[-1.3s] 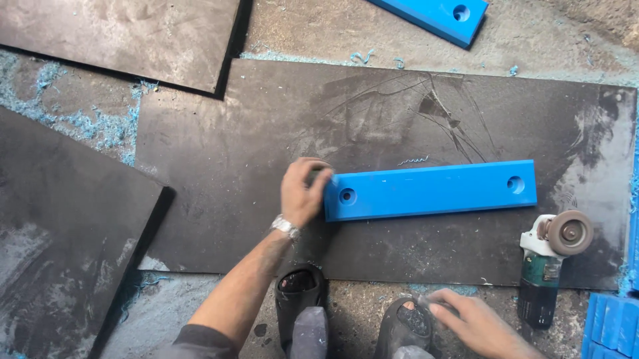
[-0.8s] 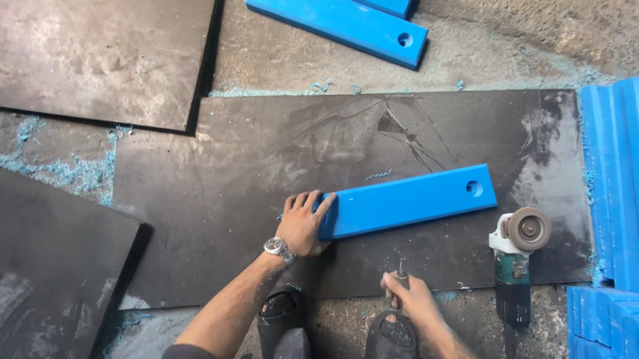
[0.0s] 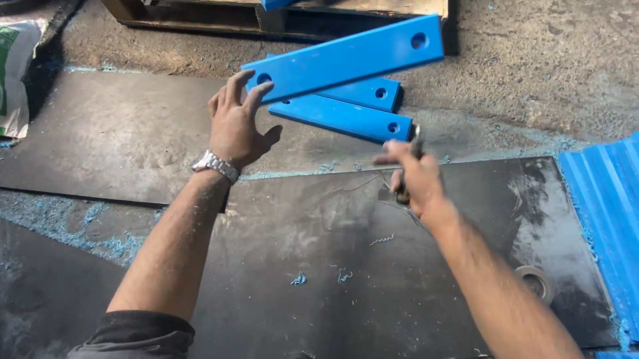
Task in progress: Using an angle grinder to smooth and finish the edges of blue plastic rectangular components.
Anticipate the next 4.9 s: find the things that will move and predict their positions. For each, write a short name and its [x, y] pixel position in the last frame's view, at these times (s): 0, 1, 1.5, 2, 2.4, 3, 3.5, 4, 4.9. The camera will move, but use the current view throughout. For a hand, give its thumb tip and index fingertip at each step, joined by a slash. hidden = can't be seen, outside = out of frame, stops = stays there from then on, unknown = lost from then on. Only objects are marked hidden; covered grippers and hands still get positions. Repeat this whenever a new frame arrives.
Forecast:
smooth blue plastic plate with two holes: [341, 60] [342, 123] stops
rough-edged blue plastic plate: hidden outside outside [433, 319] [313, 312] [345, 260] [350, 260] [364, 264] [364, 267]
small deburring knife: [408, 172] outside outside [499, 344] [463, 342] outside stops
green and white angle grinder: [532, 291] [532, 291] [532, 291] [532, 291] [532, 291] [532, 291] [503, 330] [530, 328] [512, 314]
left hand: [278, 137]/[270, 88] [477, 308]/[473, 286] [428, 297]/[425, 281] [372, 295]/[411, 266] [287, 326]/[297, 295] [324, 268]/[326, 251] [327, 268]/[324, 252] [332, 272]/[331, 256] [328, 274]/[325, 259]
right hand: [392, 144]/[386, 148] outside outside outside/[471, 317] [437, 345]/[444, 352] [481, 346]/[511, 334] [501, 339]/[508, 334] [531, 343]/[515, 328] [497, 321]/[502, 311]

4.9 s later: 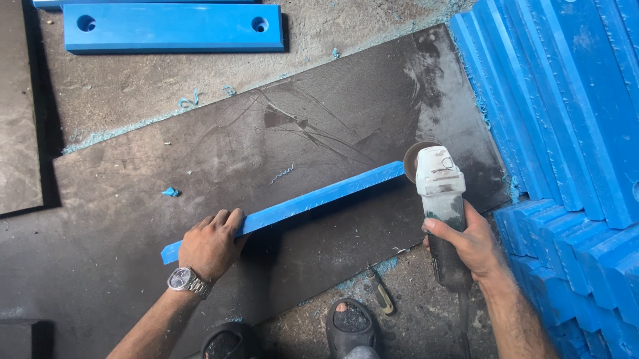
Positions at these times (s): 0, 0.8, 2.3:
rough-edged blue plastic plate: [285, 210] [289, 209] [332, 199]
green and white angle grinder: [442, 212] [431, 214] [403, 238]
right hand: [429, 222]/[432, 205] [413, 223]/[418, 208] [398, 242]/[395, 230]

